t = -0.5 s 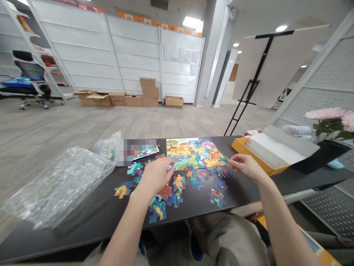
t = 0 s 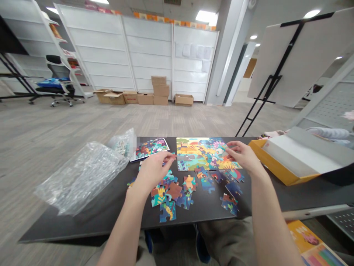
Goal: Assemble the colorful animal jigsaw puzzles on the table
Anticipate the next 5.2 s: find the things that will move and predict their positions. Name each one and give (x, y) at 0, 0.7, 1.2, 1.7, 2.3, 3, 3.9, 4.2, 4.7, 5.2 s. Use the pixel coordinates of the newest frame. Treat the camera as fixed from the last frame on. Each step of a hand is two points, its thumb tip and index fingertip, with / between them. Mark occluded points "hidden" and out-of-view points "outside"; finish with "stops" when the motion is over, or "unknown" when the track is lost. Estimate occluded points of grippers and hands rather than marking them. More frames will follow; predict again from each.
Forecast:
green patterned jigsaw piece: (223, 149) (230, 160) (229, 160) (229, 161) (228, 162) (221, 161) (233, 166) (235, 177) (232, 160) (233, 161)
left hand: (172, 159)/(174, 159) (171, 168)/(171, 166) (172, 169)/(172, 167) (173, 170)/(173, 168) (173, 171)/(173, 169) (174, 171)/(174, 169) stops
right hand: (223, 149)/(226, 148) (232, 161)/(234, 164) (230, 162)/(231, 161) (228, 167)/(225, 163) (229, 167)/(224, 162) (216, 167)/(214, 161) (235, 170)/(235, 170) (238, 180)/(239, 178) (230, 166)/(227, 159) (230, 168)/(226, 161)

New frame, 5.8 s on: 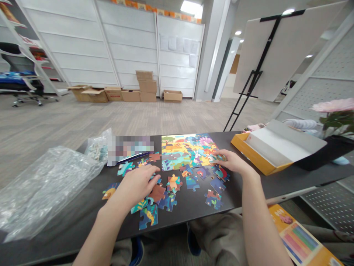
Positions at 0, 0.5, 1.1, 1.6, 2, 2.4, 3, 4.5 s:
left hand: (157, 175)/(159, 173) (157, 175)/(159, 173) (157, 175)/(159, 173) (157, 175)/(158, 173) (157, 175)/(159, 173) (157, 175)/(158, 173) (157, 175)/(158, 172) (115, 161)/(117, 159)
right hand: (215, 161)/(213, 156) (217, 161)/(215, 159) (215, 162)/(213, 156) (217, 160)/(214, 155) (218, 157)/(215, 155) (216, 160)/(212, 156) (216, 160)/(211, 157) (211, 150)/(209, 151)

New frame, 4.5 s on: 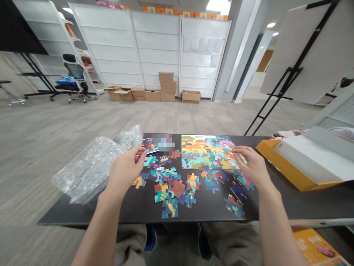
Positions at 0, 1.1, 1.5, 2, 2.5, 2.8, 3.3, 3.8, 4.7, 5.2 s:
teal, purple and white jigsaw piece: (157, 174) (151, 164) (188, 163) (203, 165) (228, 159) (223, 160) stops
left hand: (144, 153)/(144, 151) (152, 169)/(151, 156) (185, 171)/(184, 153) (204, 174)/(204, 159) (187, 166)/(192, 160) (188, 167)/(192, 161) (189, 168)/(193, 162) (190, 168)/(192, 165) (190, 169)/(192, 167) (193, 172)/(194, 171)
right hand: (235, 154)/(232, 154) (239, 154)/(236, 154) (219, 158)/(216, 159) (206, 164)/(207, 160) (230, 159)/(233, 159) (227, 161)/(230, 162) (227, 161)/(229, 162) (231, 159)/(231, 160) (227, 169)/(226, 162) (229, 168)/(228, 163)

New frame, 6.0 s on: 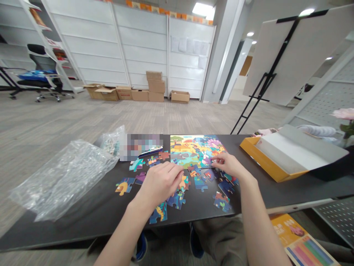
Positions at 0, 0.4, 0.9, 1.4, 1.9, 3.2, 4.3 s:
dark blue and orange jigsaw piece: (153, 161) (153, 161) (153, 161) (153, 161) (153, 160) (181, 168) (182, 167)
left hand: (181, 172)/(182, 172) (171, 166)/(172, 165) (143, 168)/(144, 165) (146, 167)/(148, 163) (156, 164)/(153, 159) (176, 180)/(186, 164) (181, 178)/(181, 164)
right hand: (213, 164)/(211, 161) (210, 166)/(210, 161) (211, 161)/(212, 156) (212, 156)/(212, 157) (213, 156)/(212, 158) (187, 168)/(184, 168) (186, 166)/(187, 163)

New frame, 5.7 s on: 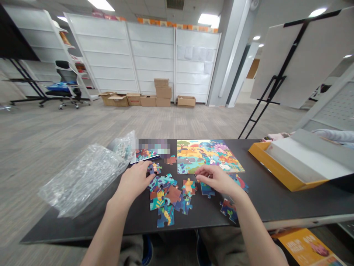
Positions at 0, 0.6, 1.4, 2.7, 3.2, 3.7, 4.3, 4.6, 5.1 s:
dark blue and orange jigsaw piece: (155, 168) (169, 164) (186, 168) (209, 146) stops
left hand: (152, 172)/(151, 164) (171, 170)/(170, 159) (187, 175)/(188, 163) (180, 168)/(182, 154) (181, 169)/(182, 156) (180, 169)/(182, 156) (179, 169)/(181, 158) (179, 169)/(182, 159) (163, 160)/(165, 154)
right hand: (197, 177)/(196, 177) (197, 177)/(196, 178) (194, 174)/(189, 166) (206, 150)/(204, 149) stops

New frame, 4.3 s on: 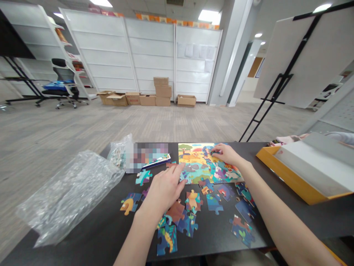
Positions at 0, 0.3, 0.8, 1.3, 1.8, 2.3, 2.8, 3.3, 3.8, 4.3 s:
left hand: (182, 179)/(184, 166) (182, 179)/(185, 167) (164, 169)/(165, 161) (168, 177)/(170, 173) (165, 179)/(170, 176) (136, 177)/(141, 175) (129, 201)/(134, 188) (126, 213)/(133, 193) (129, 213)/(131, 196) (130, 211)/(133, 195)

